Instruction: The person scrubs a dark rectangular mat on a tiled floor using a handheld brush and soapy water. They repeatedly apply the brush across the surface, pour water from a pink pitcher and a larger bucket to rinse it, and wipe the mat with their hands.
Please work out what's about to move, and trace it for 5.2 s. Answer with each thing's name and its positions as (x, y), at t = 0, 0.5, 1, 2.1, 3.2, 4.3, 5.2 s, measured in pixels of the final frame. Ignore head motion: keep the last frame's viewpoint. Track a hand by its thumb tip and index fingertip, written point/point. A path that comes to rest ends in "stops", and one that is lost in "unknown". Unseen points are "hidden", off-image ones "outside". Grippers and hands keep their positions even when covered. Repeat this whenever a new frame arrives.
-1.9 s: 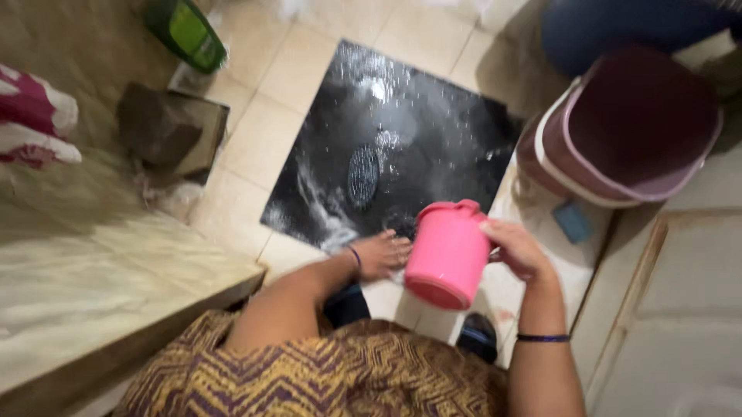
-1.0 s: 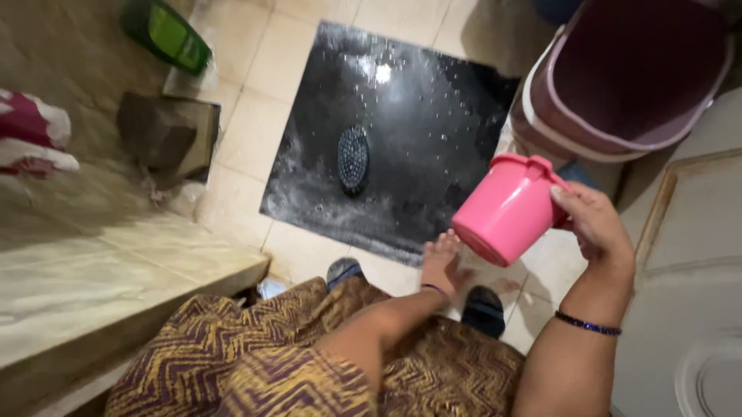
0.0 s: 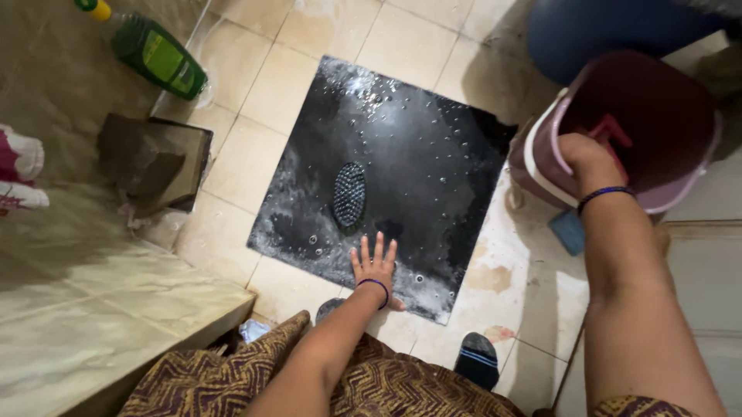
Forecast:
pink plastic pitcher: (603, 141) (608, 138) (635, 221) (690, 287) (463, 322) (530, 325) (540, 297)
dark oval scrub brush: (349, 193) (349, 193) (351, 169) (510, 263) (559, 286) stops
left hand: (402, 310)/(392, 239) (406, 311)/(397, 238) (373, 198)/(338, 165) (516, 291)/(497, 250) (374, 240)/(348, 225) (282, 214)/(246, 225) (405, 198)/(370, 176)
right hand: (558, 154)/(556, 148) (602, 145)/(610, 136) (661, 222)/(671, 204) (686, 286)/(684, 260) (456, 327)/(462, 321) (538, 324)/(516, 306) (551, 303)/(534, 285)

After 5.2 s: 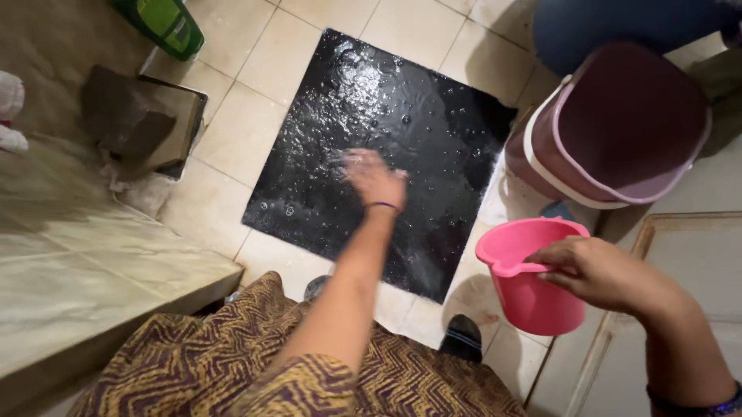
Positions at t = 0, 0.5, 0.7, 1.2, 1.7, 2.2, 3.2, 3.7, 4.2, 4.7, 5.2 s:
pink plastic pitcher: (536, 275) (534, 254) (525, 238) (501, 206) outside (426, 153) (399, 162) stops
mauve bucket with white handle: (614, 127) (614, 127) (614, 127) (614, 127) (614, 127) (640, 128) (565, 198) (542, 184) (563, 180) (599, 158) (601, 109)
left hand: (401, 175)/(368, 151) (429, 161)/(421, 127) (368, 150)/(340, 124) (366, 172)/(331, 150) (555, 129)/(521, 122) (398, 164)/(389, 149) (410, 261)/(360, 213) (411, 261)/(362, 213) (410, 261)/(362, 212) (411, 259)/(363, 210) (404, 260)/(355, 212)
right hand: (543, 282)/(527, 264) (540, 276)/(524, 264) (524, 265)/(513, 252) (494, 224)/(499, 220) (703, 206)/(717, 199) (595, 185)/(620, 163) (588, 209)/(600, 196) (542, 201)/(558, 193) (511, 203)/(525, 193) (588, 178)/(601, 176) (579, 162)/(587, 163)

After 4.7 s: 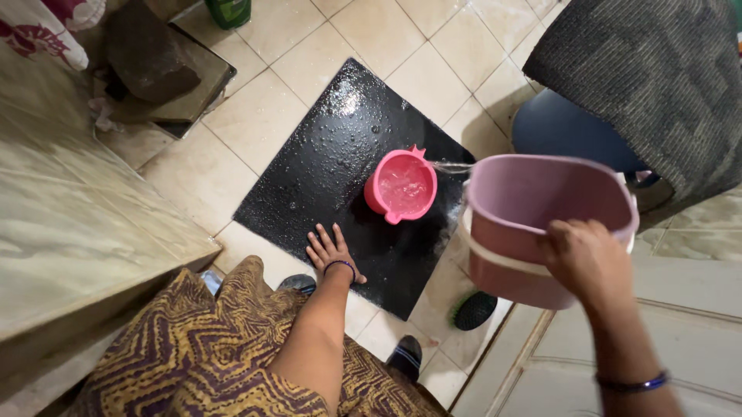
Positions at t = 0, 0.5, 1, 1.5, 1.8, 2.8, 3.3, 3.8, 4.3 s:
pink plastic pitcher: (402, 185) (402, 185) (402, 185) (384, 230) (394, 238) (489, 250) (491, 234) (487, 231) (480, 231)
mauve bucket with white handle: (547, 228) (542, 199) (547, 221) stops
left hand: (364, 281)/(332, 224) (357, 281)/(324, 224) (352, 279)/(319, 221) (352, 270)/(320, 226) (324, 216)/(311, 189) (440, 259)/(451, 241) (459, 209)/(460, 202) (380, 101)/(360, 76) (466, 210)/(475, 181)
right hand: (538, 240)/(546, 242) (519, 234)/(525, 237) (410, 209)/(407, 202) (390, 251)/(390, 246) (392, 268)/(396, 265) (468, 304)/(468, 294) (470, 296)/(470, 286) (465, 297)/(463, 286) (462, 301)/(463, 290)

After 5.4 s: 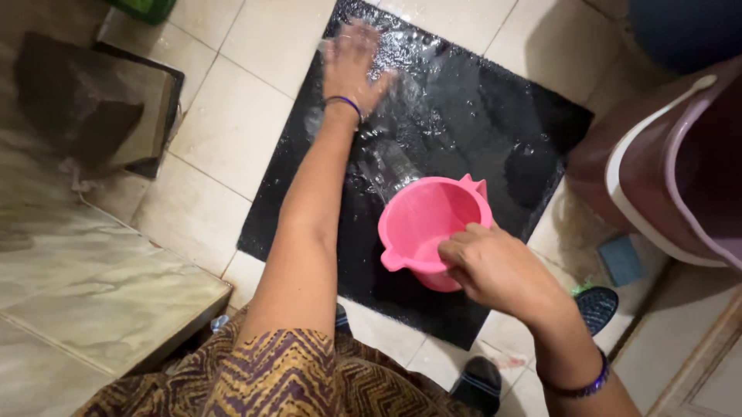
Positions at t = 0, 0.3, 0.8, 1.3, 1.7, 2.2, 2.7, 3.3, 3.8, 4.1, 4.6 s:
black square mat: (412, 171) (412, 171) (390, 185) (422, 157) (462, 155) outside (493, 163) (403, 157) (396, 161) (388, 166) (397, 168)
pink plastic pitcher: (436, 232) (470, 297) (491, 352) outside outside outside outside outside outside outside outside
left hand: (402, 84)/(388, 37) (393, 187)/(374, 143) (306, 235)/(247, 233) (288, 191)/(284, 211) (357, 28)/(322, 48) unknown
right hand: (454, 272)/(462, 267) (488, 352)/(491, 345) (517, 400)/(512, 387) outside outside outside outside outside outside/(544, 410) outside outside

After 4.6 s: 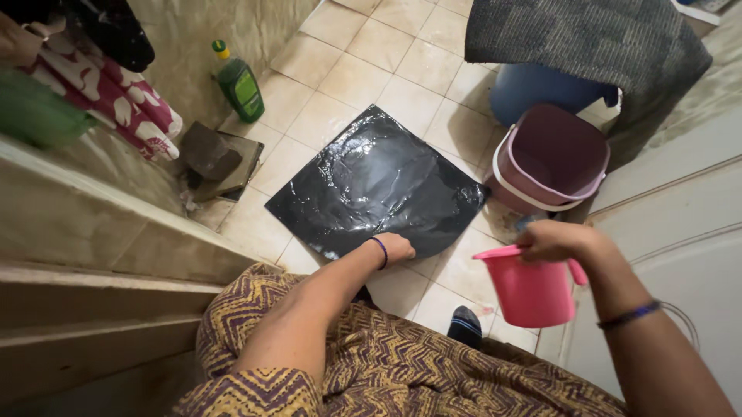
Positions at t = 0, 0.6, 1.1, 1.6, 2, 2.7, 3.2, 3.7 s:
black square mat: (377, 191) (375, 177) (399, 70) (429, 58) (392, 74) (364, 153) (361, 156) (373, 157)
pink plastic pitcher: (531, 285) (511, 263) (542, 240) (540, 239) (535, 251) (514, 269) (513, 268) (518, 225)
left hand: (395, 257)/(401, 259) (387, 210)/(393, 205) outside outside (303, 32)/(297, 37) (299, 208)/(295, 210) (309, 205)/(301, 207) (411, 131)/(407, 117)
right hand: (520, 260)/(521, 257) (510, 255)/(508, 249) (547, 229)/(544, 220) (544, 226)/(543, 220) (537, 236)/(535, 228) (516, 258)/(516, 252) (518, 259)/(519, 253) (523, 219)/(524, 215)

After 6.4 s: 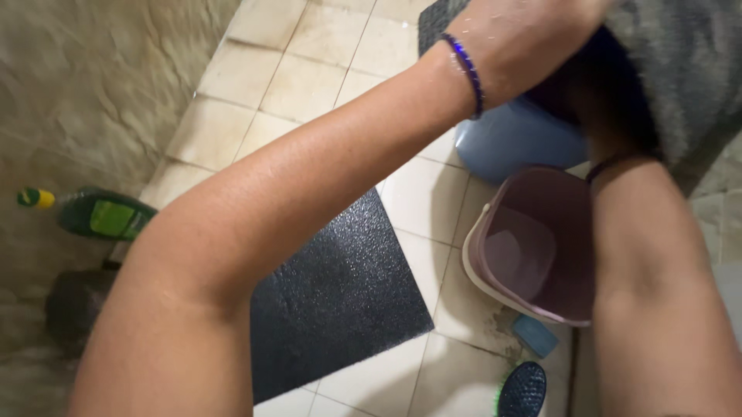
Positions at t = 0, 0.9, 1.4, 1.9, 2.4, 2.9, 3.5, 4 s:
pink plastic pitcher: hidden (553, 215) (559, 381) outside outside (426, 403) (383, 414) (409, 389)
gray ribbed carpet mat: hidden hidden (625, 113) (427, 187) stops
right hand: (551, 65)/(554, 65) (550, 264)/(556, 254) outside outside outside outside outside outside

